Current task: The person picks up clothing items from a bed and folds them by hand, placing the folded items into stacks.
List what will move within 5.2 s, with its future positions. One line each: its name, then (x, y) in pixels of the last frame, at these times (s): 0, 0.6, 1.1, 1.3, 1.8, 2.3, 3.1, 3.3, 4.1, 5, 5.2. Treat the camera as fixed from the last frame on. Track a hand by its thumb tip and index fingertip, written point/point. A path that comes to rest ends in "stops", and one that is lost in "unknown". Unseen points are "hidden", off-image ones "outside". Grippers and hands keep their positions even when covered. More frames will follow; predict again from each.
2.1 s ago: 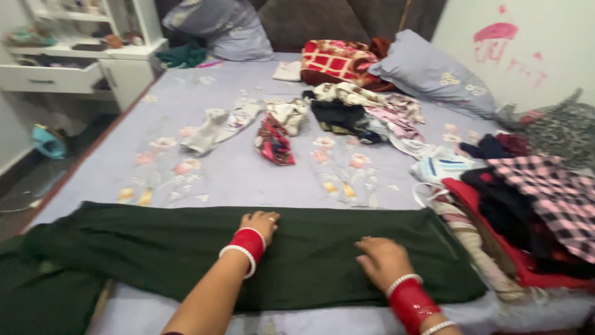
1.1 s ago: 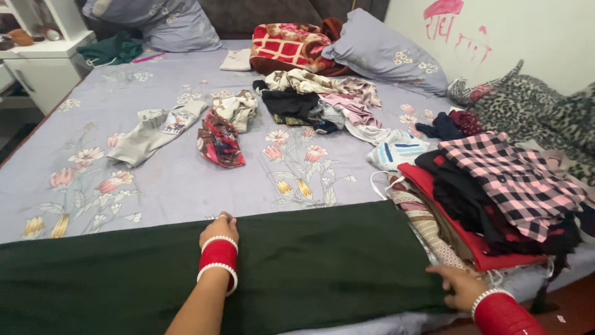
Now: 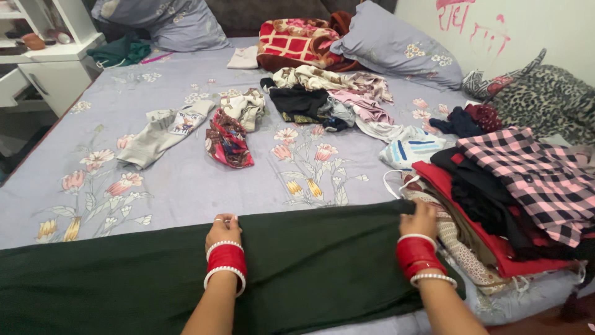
dark green trousers: (223, 279) (214, 289) (199, 302) (197, 303) (198, 302) (208, 296) (207, 302) (207, 303) (220, 296) (217, 291) (218, 290)
left hand: (233, 218)/(234, 222) (256, 264)/(244, 235) (184, 302)/(162, 275) (174, 314)/(147, 283) (178, 314)/(152, 284) (193, 298)/(159, 276) (196, 311)/(166, 282) (199, 308)/(168, 279) (256, 266)/(235, 240) (257, 250)/(231, 227) (256, 250)/(231, 228)
right hand: (402, 213)/(415, 199) (395, 278)/(397, 246) (447, 317)/(414, 284) (442, 301)/(407, 275) (437, 307)/(414, 277) (420, 243)/(412, 234) (467, 281)/(449, 265) (473, 274)/(469, 263) (354, 254)/(360, 229) (401, 235)/(409, 215) (367, 242)/(381, 219)

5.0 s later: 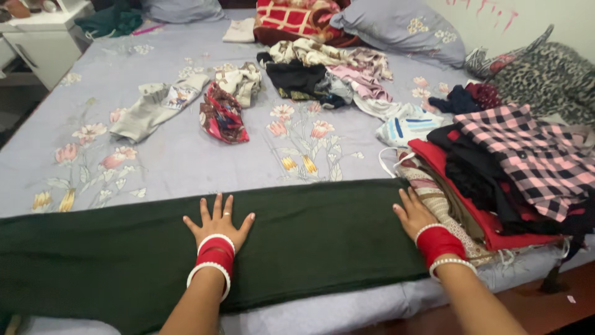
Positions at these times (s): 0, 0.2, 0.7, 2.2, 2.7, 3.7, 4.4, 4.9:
dark green trousers: (216, 253) (217, 252) (216, 253) (206, 260) (225, 262) (226, 249) (283, 267) (320, 255)
left hand: (253, 216)/(228, 195) (252, 216)/(228, 196) (253, 233)/(229, 206) (247, 238)/(221, 214) (241, 284)/(222, 250) (8, 255)/outside (143, 218)/(142, 205) (237, 260)/(231, 237)
right hand: (390, 205)/(398, 187) (357, 211)/(372, 190) (380, 223)/(398, 201) (384, 240)/(394, 217) (272, 254)/(285, 224) (162, 288)/(170, 245) (221, 214)/(208, 216) (350, 213)/(344, 218)

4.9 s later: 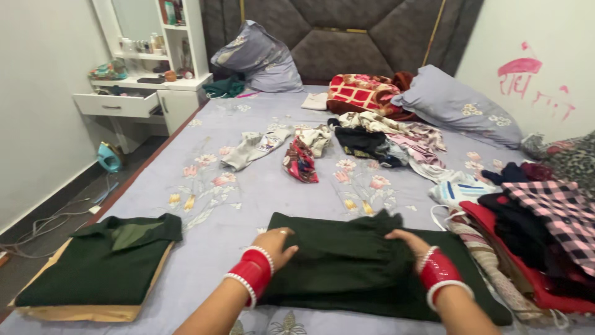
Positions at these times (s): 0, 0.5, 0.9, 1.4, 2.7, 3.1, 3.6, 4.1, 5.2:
dark green trousers: (358, 265) (376, 265) (391, 267) (389, 262) (340, 262) (294, 264) (322, 270) (315, 270) (275, 269)
left hand: (297, 250)/(294, 235) (321, 275)/(309, 245) (345, 280)/(330, 245) (348, 275)/(333, 240) (273, 217)/(273, 218) (247, 202)/(247, 208) (331, 232)/(324, 222) (315, 279)/(296, 249) (242, 227)/(241, 215)
right hand: (386, 238)/(380, 243) (431, 247)/(438, 230) (458, 254)/(472, 233) (347, 257)/(352, 236) (302, 259)/(309, 243) (277, 276)/(281, 252) (288, 275)/(291, 250) unknown

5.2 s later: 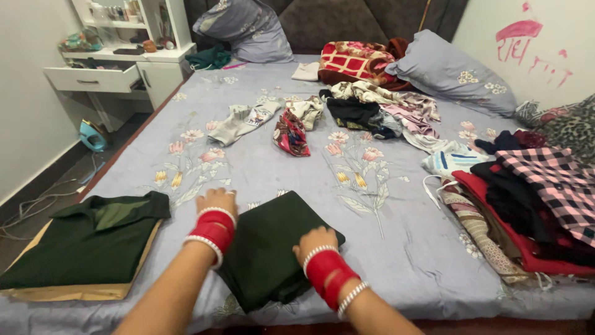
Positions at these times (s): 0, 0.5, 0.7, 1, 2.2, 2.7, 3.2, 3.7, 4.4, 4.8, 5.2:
dark green trousers: (274, 248) (277, 250) (276, 249) (288, 252) (136, 238) (112, 227) stops
cream shorts: (305, 112) (305, 112) (305, 112) (305, 112) (305, 112) (305, 112) (305, 112) (305, 112) (305, 112) (302, 111) (323, 133)
left hand: (239, 208)/(238, 196) (272, 241)/(246, 225) (254, 239)/(216, 230) (247, 241)/(231, 248) (76, 244)/(42, 265) (218, 254)/(177, 231) (325, 245)/(305, 221) (325, 204)/(306, 186) (324, 186)/(311, 169) (320, 174)/(310, 159) (319, 186)/(308, 170)
right hand: (293, 247)/(310, 243) (303, 229)/(318, 211) (310, 227)/(327, 210) (311, 233)/(313, 221) (123, 214)/(140, 195) (244, 243)/(253, 222) (351, 230)/(364, 214) (340, 191)/(354, 179) (315, 157)/(317, 150) (302, 130)/(303, 128) (319, 154)/(315, 153)

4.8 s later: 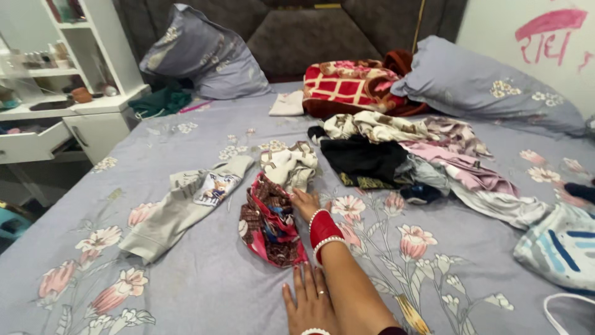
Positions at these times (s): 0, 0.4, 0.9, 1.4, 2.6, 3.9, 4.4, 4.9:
cream shorts: (289, 170) (335, 222) outside hidden hidden hidden hidden hidden
left hand: (336, 294)/(313, 265) (340, 329)/(313, 292) outside outside outside outside unknown
right hand: (294, 198)/(296, 192) (328, 251)/(321, 243) outside outside outside outside unknown

